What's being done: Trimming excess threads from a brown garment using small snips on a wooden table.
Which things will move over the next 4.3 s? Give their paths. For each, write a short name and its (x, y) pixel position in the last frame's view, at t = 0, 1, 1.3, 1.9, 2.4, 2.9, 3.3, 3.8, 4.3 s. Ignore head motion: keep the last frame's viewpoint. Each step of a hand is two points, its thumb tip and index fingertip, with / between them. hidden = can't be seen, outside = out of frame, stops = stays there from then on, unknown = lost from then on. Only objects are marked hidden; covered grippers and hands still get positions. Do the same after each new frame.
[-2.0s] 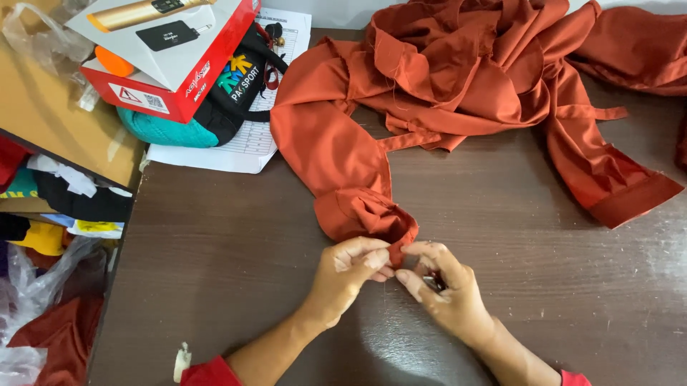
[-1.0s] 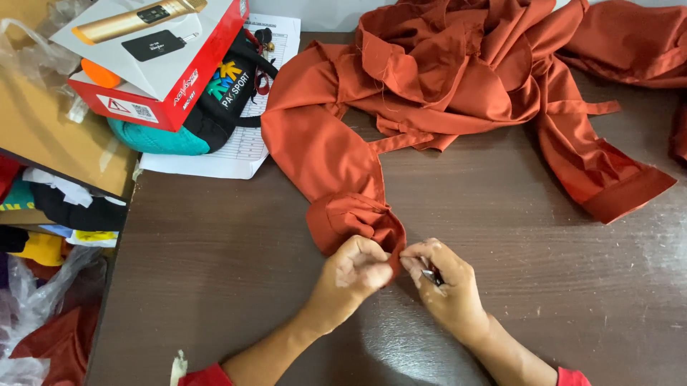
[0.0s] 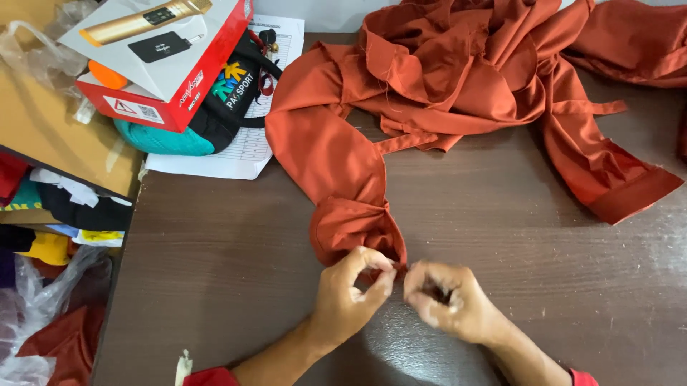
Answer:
small thread snips: (438, 293) (422, 266) (418, 270) (417, 269) (442, 307) (420, 270) (428, 269) (444, 301) (452, 286)
left hand: (388, 273)/(388, 271) (381, 263)/(379, 255) (385, 265)/(378, 255) (383, 263)/(382, 252) (384, 265)/(387, 250) (382, 263)/(381, 248) (385, 267)/(387, 251) (379, 261)/(383, 245) (380, 262)/(384, 250)
right hand: (411, 297)/(414, 304) (408, 276)/(415, 254) (404, 277)/(414, 261) (406, 274)/(414, 262) (413, 306)/(414, 320) (403, 279)/(413, 263) (406, 275)/(427, 278) (412, 309)/(410, 309) (417, 294)/(440, 301)

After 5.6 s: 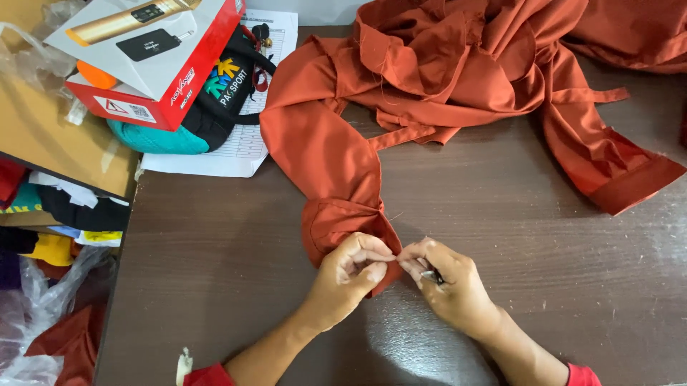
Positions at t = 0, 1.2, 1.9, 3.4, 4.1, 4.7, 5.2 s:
small thread snips: (433, 276) (417, 266) (420, 261) (445, 243) (429, 265) (414, 255) (411, 255)
left hand: (383, 265)/(389, 258) (375, 259)/(382, 255) (377, 260)/(380, 254) (355, 232)/(338, 267) (371, 246)/(346, 283) (359, 237)/(344, 274) (361, 238)/(336, 280)
right hand: (415, 266)/(403, 262) (403, 269)/(407, 265) (403, 269)/(406, 265) (412, 240)/(416, 228) (412, 248)/(411, 256) (401, 260)/(410, 248) (401, 259)/(410, 254)

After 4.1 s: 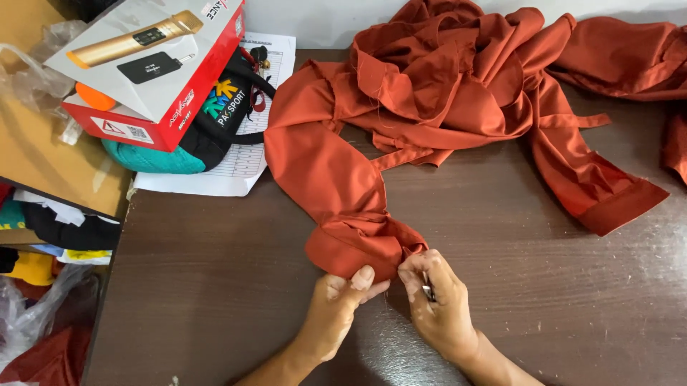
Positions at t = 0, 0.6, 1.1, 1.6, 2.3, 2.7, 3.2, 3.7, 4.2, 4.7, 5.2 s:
small thread snips: (428, 287) (412, 276) (409, 276) (412, 343) (454, 253) (455, 252) (457, 250) (433, 282) (439, 293) (420, 376) (413, 278)
left hand: (370, 269)/(344, 305) (358, 259)/(343, 296) (360, 260)/(335, 303) (361, 260)/(342, 297) (327, 240)/(302, 273) (219, 208)/(217, 188) (370, 268)/(373, 267) (394, 294)/(395, 274) (372, 270)/(376, 262) (375, 268)/(376, 282) (374, 271)/(378, 275)
right hand: (410, 270)/(410, 278) (400, 281)/(408, 269) (400, 281)/(408, 275) (382, 371)/(396, 340) (421, 259)/(428, 227) (389, 320)/(364, 275) (428, 247)/(420, 243) (400, 274)/(402, 266) (399, 295)/(397, 275) outside (406, 288)/(409, 269)

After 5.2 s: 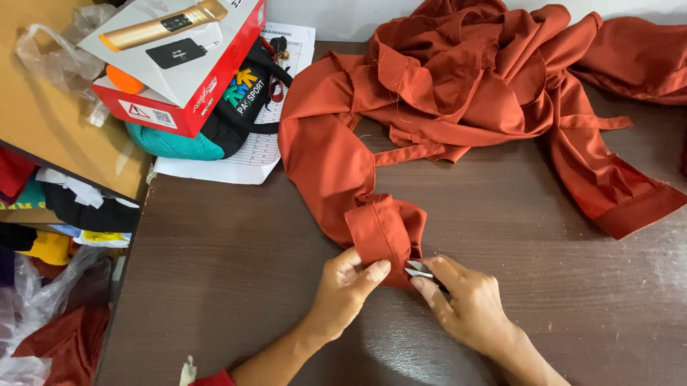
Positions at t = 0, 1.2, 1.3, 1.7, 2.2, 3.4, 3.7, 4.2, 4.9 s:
small thread snips: (424, 272) (426, 299) (426, 309) (455, 280) (428, 287) (423, 280) (423, 279) (426, 279) (455, 278)
left hand: (387, 263)/(391, 267) (390, 268)/(364, 288) (384, 262)/(356, 281) (379, 262)/(371, 273) (373, 252)/(377, 245) (382, 262)/(392, 262) (395, 272)/(406, 267) (391, 270)/(401, 261) (402, 281)/(408, 278)
right hand: (418, 282)/(421, 264) (433, 299)/(413, 279) (415, 302)/(410, 307) (420, 275)/(419, 264) (398, 281)/(407, 292) (409, 284)/(414, 275) (409, 286)/(416, 275) (410, 282)/(418, 274) (417, 276)/(420, 282)

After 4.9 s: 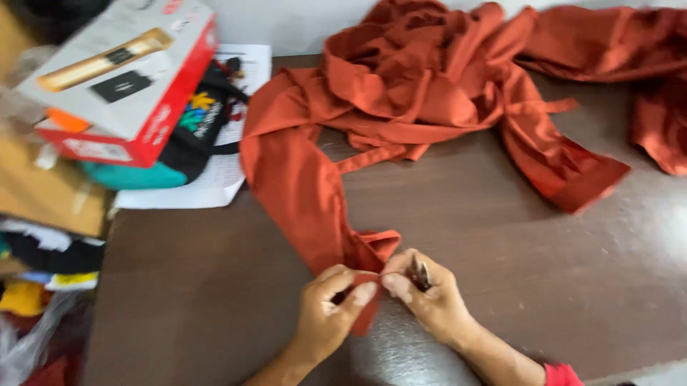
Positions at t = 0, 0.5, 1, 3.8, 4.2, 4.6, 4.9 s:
rust-brown long-sleeved garment: (389, 110) (395, 107) (391, 110) (379, 103) (355, 149) (360, 157) (361, 157)
small thread snips: (422, 274) (419, 261) (419, 276) (485, 166) (387, 246) (380, 285) (382, 278)
left hand: (371, 284)/(377, 281) (366, 280)/(374, 280) (368, 282)/(373, 285) (346, 261)/(351, 257) (352, 260)/(341, 281) (354, 260)/(343, 286) (354, 261)/(337, 285)
right hand: (386, 278)/(390, 283) (387, 268)/(387, 276) (386, 279)/(390, 286) (479, 176)/(484, 147) (390, 251)/(383, 218) (382, 283)/(370, 251) (376, 273)/(372, 252)

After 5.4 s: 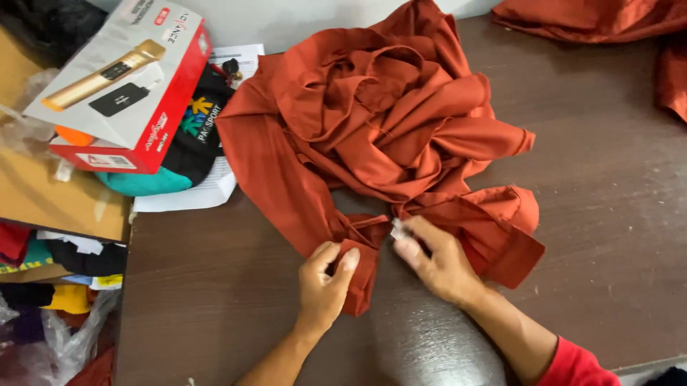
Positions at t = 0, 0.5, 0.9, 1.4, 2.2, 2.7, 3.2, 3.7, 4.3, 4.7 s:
rust-brown long-sleeved garment: (365, 150) (366, 152) (363, 153) (367, 151) (367, 155) (363, 156) (375, 144) (370, 158) (361, 163) (354, 164)
small thread snips: (404, 233) (390, 256) (411, 267) (419, 260) (386, 278) (395, 361) (439, 334) (476, 311) (499, 305) (510, 317)
left hand: (354, 250)/(331, 276) (357, 252)/(342, 277) (352, 248)/(353, 268) (344, 242)/(349, 256) (337, 239)/(344, 243) (321, 233)/(323, 255) (326, 252)/(324, 241) (437, 279)/(418, 250) (436, 313)/(410, 272) (450, 336)/(449, 308)
right hand: (398, 242)/(393, 232) (377, 266)/(382, 249) (380, 281)/(379, 271) (390, 292)/(387, 286) (367, 293)/(354, 284) outside/(380, 385) (541, 280)/(542, 262) (436, 307)/(444, 308) (450, 298)/(450, 278) (456, 297)/(475, 278)

